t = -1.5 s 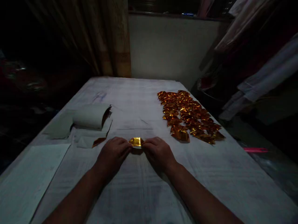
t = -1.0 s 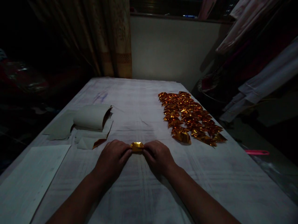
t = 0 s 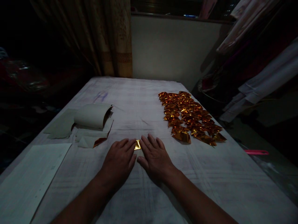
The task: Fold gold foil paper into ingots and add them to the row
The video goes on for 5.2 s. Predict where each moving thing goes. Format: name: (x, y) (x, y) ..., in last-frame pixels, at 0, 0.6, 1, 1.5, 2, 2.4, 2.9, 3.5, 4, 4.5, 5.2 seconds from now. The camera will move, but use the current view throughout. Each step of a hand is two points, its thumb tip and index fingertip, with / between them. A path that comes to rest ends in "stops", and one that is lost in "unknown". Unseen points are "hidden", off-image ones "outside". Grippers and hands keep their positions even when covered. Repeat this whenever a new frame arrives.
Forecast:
gold foil paper ingot: (138, 145) (138, 144) (137, 144) (135, 145) (136, 147) (137, 149) (140, 134) (142, 135) stops
left hand: (133, 153)/(137, 144) (135, 157)/(138, 144) (130, 159)/(132, 144) (129, 158)/(132, 145) (125, 154)/(129, 148) (124, 153)/(127, 153) (131, 130)/(131, 134) (133, 132)/(132, 137) (132, 132)/(131, 137) (134, 134)/(134, 138) (134, 134)/(134, 138)
right hand: (137, 157)/(138, 141) (135, 158)/(140, 140) (137, 157)/(143, 140) (136, 157)/(138, 141) (141, 156)/(141, 141) (145, 151)/(141, 143) (148, 133)/(143, 135) stops

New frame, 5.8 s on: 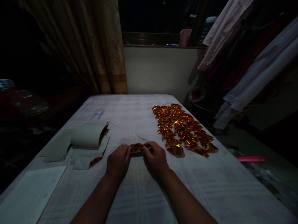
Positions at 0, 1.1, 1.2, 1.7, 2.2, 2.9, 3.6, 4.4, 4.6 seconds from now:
gold foil paper ingot: (137, 149) (155, 119) (158, 115) (167, 101) (167, 104) stops
left hand: (129, 148)/(129, 152) (131, 132)/(131, 140) (132, 132)/(131, 139) (122, 126)/(124, 136) (123, 125)/(125, 136) (123, 127)/(126, 135) (99, 139)/(89, 129) (99, 143)/(91, 134) (100, 143)/(92, 134)
right hand: (145, 147)/(142, 146) (164, 119)/(162, 119) (167, 115)/(164, 115) (172, 103)/(172, 103) (172, 105)/(171, 103) (159, 112)/(156, 111) (147, 152)/(141, 150) stops

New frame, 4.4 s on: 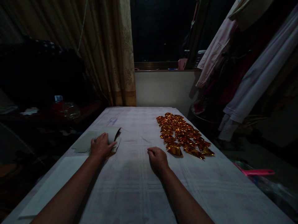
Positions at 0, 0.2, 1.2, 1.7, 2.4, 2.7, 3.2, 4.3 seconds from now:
gold foil sheet with pale backing: (108, 135) (109, 135) (111, 133) (138, 147) (133, 147) (141, 151) (141, 151) (142, 145)
left hand: (114, 141)/(109, 135) (114, 141)/(109, 135) (121, 138)/(120, 141) (135, 144)/(135, 145) (132, 143)/(132, 143) (140, 150)/(140, 145) (137, 155)/(138, 149) (133, 142)/(139, 139)
right hand: (150, 152)/(146, 150) (150, 152)/(147, 150) (150, 152)/(146, 150) (152, 147)/(155, 139) (153, 146)/(156, 136) (149, 149)/(146, 141) (146, 151)/(142, 150) (152, 144)/(149, 142)

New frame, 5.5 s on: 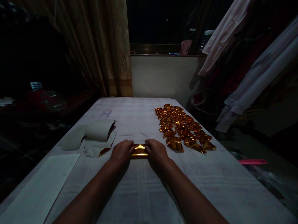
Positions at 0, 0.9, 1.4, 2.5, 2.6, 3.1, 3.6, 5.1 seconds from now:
left hand: (132, 148)/(134, 145) (133, 145)/(133, 146) (133, 144)/(134, 146) (133, 145)/(133, 147) (132, 145)/(133, 147) (133, 146)/(134, 148) (139, 152)/(142, 152) (139, 154)/(141, 152)
right hand: (146, 146)/(144, 145) (147, 146)/(145, 146) (147, 145)/(145, 147) (147, 145)/(145, 147) (147, 145)/(145, 147) (146, 145)/(146, 147) (147, 145)/(146, 144) (147, 157)/(149, 155)

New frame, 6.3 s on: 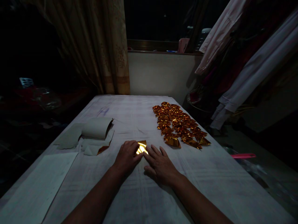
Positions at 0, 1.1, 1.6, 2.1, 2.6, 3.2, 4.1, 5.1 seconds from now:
left hand: (140, 153)/(140, 151) (127, 154)/(130, 146) (126, 155)/(128, 143) (126, 155)/(131, 146) (136, 164)/(138, 151) (132, 157)/(134, 158) (132, 155)/(132, 157) (131, 150)/(127, 154)
right hand: (144, 168)/(141, 153) (144, 168)/(142, 154) (126, 170)/(127, 152) (140, 168)/(141, 151) (141, 168)/(142, 151) (142, 160)/(143, 157) (144, 153)/(142, 155) (147, 149)/(147, 152)

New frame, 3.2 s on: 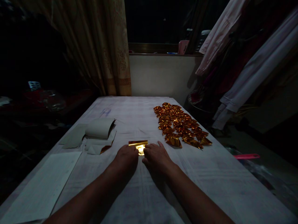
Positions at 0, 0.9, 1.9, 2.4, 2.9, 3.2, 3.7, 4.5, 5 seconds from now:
left hand: (134, 156)/(136, 158) (134, 154)/(134, 156) (132, 149)/(129, 153) (132, 149)/(129, 153) (132, 150)/(128, 153) (131, 149)/(128, 152) (138, 155)/(143, 151) (123, 157)/(133, 151) (126, 157)/(134, 152)
right hand: (143, 159)/(144, 156) (145, 153)/(143, 154) (148, 148)/(148, 151) (148, 148)/(148, 151) (148, 148)/(148, 151) (148, 148)/(147, 148) (148, 148)/(146, 148) (147, 149)/(144, 146) (141, 159)/(142, 147)

